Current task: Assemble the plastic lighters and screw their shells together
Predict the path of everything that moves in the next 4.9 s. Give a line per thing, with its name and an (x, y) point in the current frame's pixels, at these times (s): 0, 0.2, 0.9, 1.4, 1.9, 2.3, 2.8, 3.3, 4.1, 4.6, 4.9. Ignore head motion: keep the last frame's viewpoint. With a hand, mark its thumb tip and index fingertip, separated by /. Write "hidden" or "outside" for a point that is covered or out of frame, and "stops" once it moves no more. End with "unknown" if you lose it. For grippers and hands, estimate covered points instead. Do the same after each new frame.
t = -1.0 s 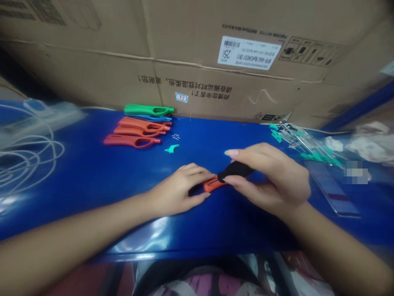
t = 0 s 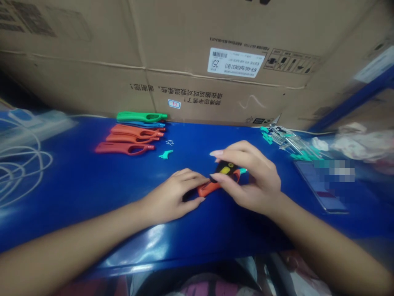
black and yellow screwdriver: (225, 170) (221, 163) (225, 167) (222, 164) (228, 172) (225, 185) (224, 175) (224, 170) stops
right hand: (217, 178)/(212, 158) (229, 171)/(210, 142) (234, 166)/(215, 144) (227, 161)/(216, 144) (209, 181)/(214, 158) (208, 190)/(205, 172) (243, 178)/(210, 154) (229, 172)/(216, 154) (220, 180)/(213, 162) (228, 172)/(213, 146) (218, 174)/(211, 157)

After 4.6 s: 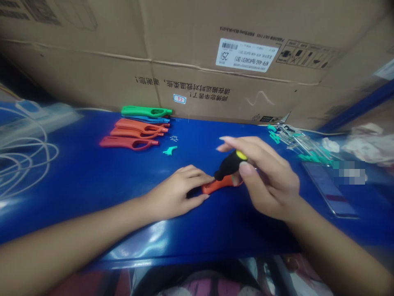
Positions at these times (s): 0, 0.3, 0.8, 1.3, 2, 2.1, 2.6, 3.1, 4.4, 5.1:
black and yellow screwdriver: (229, 165) (230, 167) (229, 166) (229, 168) (231, 170) (231, 171) (229, 170) (287, 128) hidden (286, 156)
orange lighter with metal nozzle: (223, 183) (222, 184) (223, 184) (223, 184) (223, 185) (223, 185) (224, 186) (223, 176) (213, 123) (212, 122)
green lighter shell half with slot: (146, 111) (146, 111) (146, 111) (146, 111) (146, 111) (146, 111) (146, 111) (146, 111) (146, 111) (162, 102)
left hand: (207, 196)/(217, 186) (208, 196)/(219, 182) (209, 197)/(218, 185) (210, 196)/(217, 187) (211, 197)/(217, 187) (211, 197)/(218, 187) (213, 196)/(216, 189) (201, 188)/(212, 171) (208, 126)/(207, 118) (158, 112)/(154, 112)
right hand: (237, 170)/(223, 142) (226, 172)/(221, 153) (231, 172)/(222, 149) (230, 173)/(225, 161) (240, 174)/(230, 152) (230, 175)/(227, 160) (227, 175)/(221, 162) (295, 124)/(309, 113) (275, 154)/(275, 146) (246, 162)/(237, 149)

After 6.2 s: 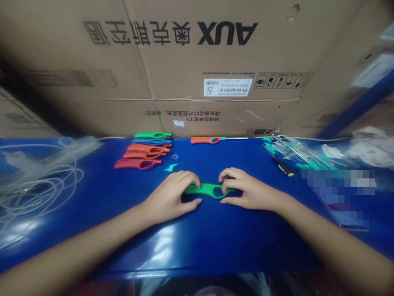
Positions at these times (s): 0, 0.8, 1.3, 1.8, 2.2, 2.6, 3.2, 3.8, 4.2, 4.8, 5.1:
green lighter shell half with slot: (208, 189) (206, 188) (206, 187) (214, 195) (211, 196) (212, 196) (208, 198) (205, 195) (202, 189) stops
green lighter shell half: (208, 192) (206, 189) (205, 189) (205, 181) (205, 181) (201, 173) stops
metal nozzle tube with wires and teal tip: hidden hidden hidden hidden hidden hidden hidden (259, 146) (231, 174) (231, 182) (231, 184)
left hand: (201, 200)/(201, 189) (196, 194)/(198, 183) (197, 193)/(199, 182) (197, 189)/(197, 173) (200, 193)/(203, 181) (190, 196)/(205, 191) (200, 200)/(207, 194) (197, 200)/(201, 191) (198, 189)/(201, 180) (193, 185)/(198, 176) (193, 189)/(201, 180)
right hand: (223, 202)/(226, 197) (225, 197)/(226, 192) (224, 194)/(227, 194) (230, 181)/(236, 188) (225, 190)/(236, 192) (249, 156)/(253, 158) (296, 160)/(300, 155) (259, 150)/(261, 147) (228, 176)/(227, 177) (227, 184)/(229, 186) (228, 188)/(227, 186)

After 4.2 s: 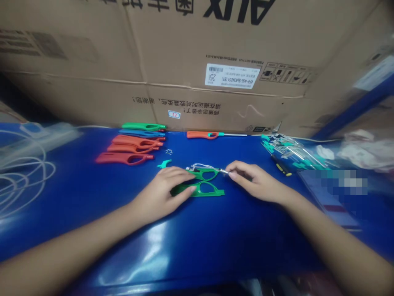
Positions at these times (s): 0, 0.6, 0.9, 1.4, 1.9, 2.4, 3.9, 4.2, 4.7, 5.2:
metal nozzle tube with wires and teal tip: (231, 173) (232, 182) (232, 184) (232, 185) (233, 188) (232, 188) (230, 189) (230, 189) (232, 190) (235, 192)
left hand: (195, 189)/(198, 179) (190, 184)/(195, 174) (190, 189)/(199, 180) (195, 187)/(199, 182) (195, 186)/(201, 182) (194, 187)/(202, 183) (194, 190)/(202, 186) (193, 191)/(203, 186) (195, 187)/(202, 185) (198, 193)/(207, 190)
right hand: (229, 175)/(226, 176) (228, 184)/(228, 187) (227, 189)/(227, 186) (230, 188)/(228, 190) (232, 191)/(223, 192) (230, 190)/(225, 193) (218, 195)/(216, 196) (218, 200)/(216, 199) (215, 198)/(214, 197) (210, 192)/(210, 190)

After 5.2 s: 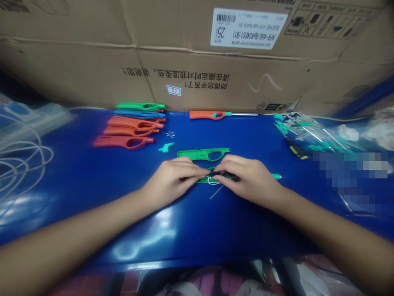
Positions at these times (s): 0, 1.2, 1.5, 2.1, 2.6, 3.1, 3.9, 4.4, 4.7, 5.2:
left hand: (203, 178)/(213, 174) (207, 186)/(212, 174) (206, 187)/(211, 176) (203, 187)/(207, 177) (202, 185)/(212, 174) (201, 185)/(213, 175) (199, 185)/(215, 184) (200, 186)/(216, 184) (199, 186)/(216, 183) (200, 185)/(214, 181)
right hand: (216, 176)/(215, 174) (220, 174)/(219, 176) (219, 175)/(216, 177) (223, 181)/(215, 175) (223, 177)/(219, 178) (224, 180)/(218, 177) (224, 182)/(222, 183) (225, 181)/(222, 184) (227, 181)/(223, 184) (230, 182)/(226, 185)

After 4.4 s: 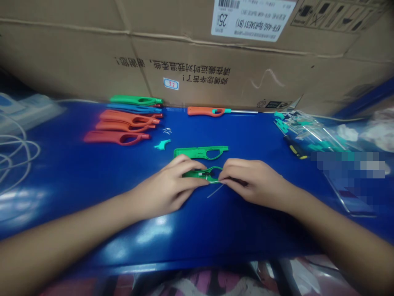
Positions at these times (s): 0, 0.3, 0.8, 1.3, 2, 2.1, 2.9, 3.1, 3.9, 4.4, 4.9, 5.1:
metal nozzle tube with wires and teal tip: (244, 180) (245, 180) (241, 173) (242, 173) (241, 171) (241, 171) (242, 171) (242, 171) (249, 170) stops
left hand: (197, 185)/(214, 184) (196, 185)/(214, 183) (197, 184)/(212, 180) (197, 184)/(211, 180) (197, 183)/(212, 179) (197, 183)/(212, 179) (197, 183)/(212, 179) (197, 183)/(212, 179) (194, 181)/(210, 169) (192, 181)/(211, 171) (187, 168)/(198, 159) (169, 148)/(171, 137)
right hand: (224, 180)/(220, 183) (225, 180)/(221, 183) (228, 182)/(224, 185) (229, 181)/(224, 183) (229, 180)/(222, 180) (229, 180)/(222, 181) (228, 181)/(219, 181) (228, 180)/(222, 182) (242, 156)/(232, 154) (295, 132)/(298, 126) (278, 126)/(276, 118) (251, 144)/(245, 142)

